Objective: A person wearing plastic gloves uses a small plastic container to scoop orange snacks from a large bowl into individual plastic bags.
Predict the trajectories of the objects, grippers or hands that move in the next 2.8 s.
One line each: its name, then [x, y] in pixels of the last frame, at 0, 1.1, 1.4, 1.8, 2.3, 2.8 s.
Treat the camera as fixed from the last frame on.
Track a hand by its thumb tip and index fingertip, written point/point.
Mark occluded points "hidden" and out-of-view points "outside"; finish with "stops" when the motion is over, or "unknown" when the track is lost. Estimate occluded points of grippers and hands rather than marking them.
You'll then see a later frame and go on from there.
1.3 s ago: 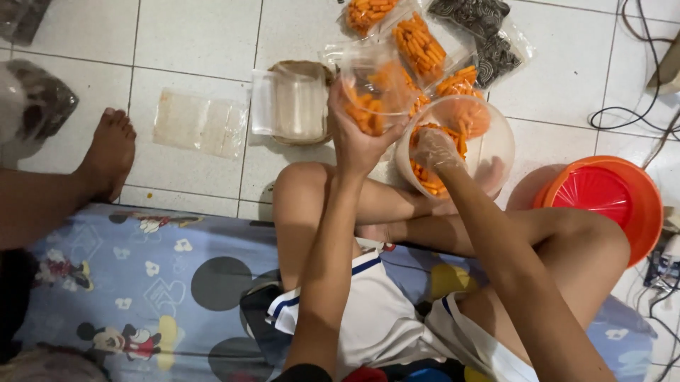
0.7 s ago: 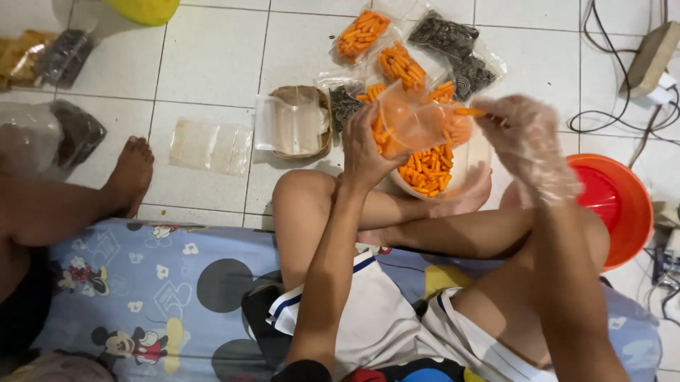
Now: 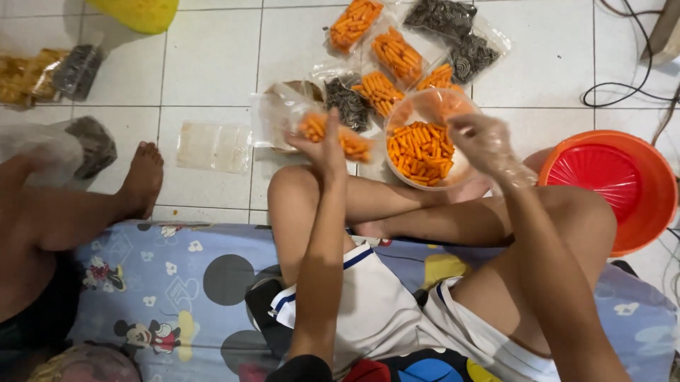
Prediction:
clear plastic bag of orange snack sticks: [324, 129] [380, 104] [387, 113] [341, 121] [354, 108] [394, 109]
left hand: [342, 110]/[290, 118] [401, 132]/[347, 90] [410, 141]/[363, 98] [328, 112]/[311, 101] [384, 130]/[321, 101] [405, 135]/[359, 100]
right hand: [448, 134]/[446, 122] [435, 81]/[435, 76] [388, 122]/[395, 130] [458, 78]/[454, 69] [451, 119]/[450, 124] [465, 86]/[463, 85]

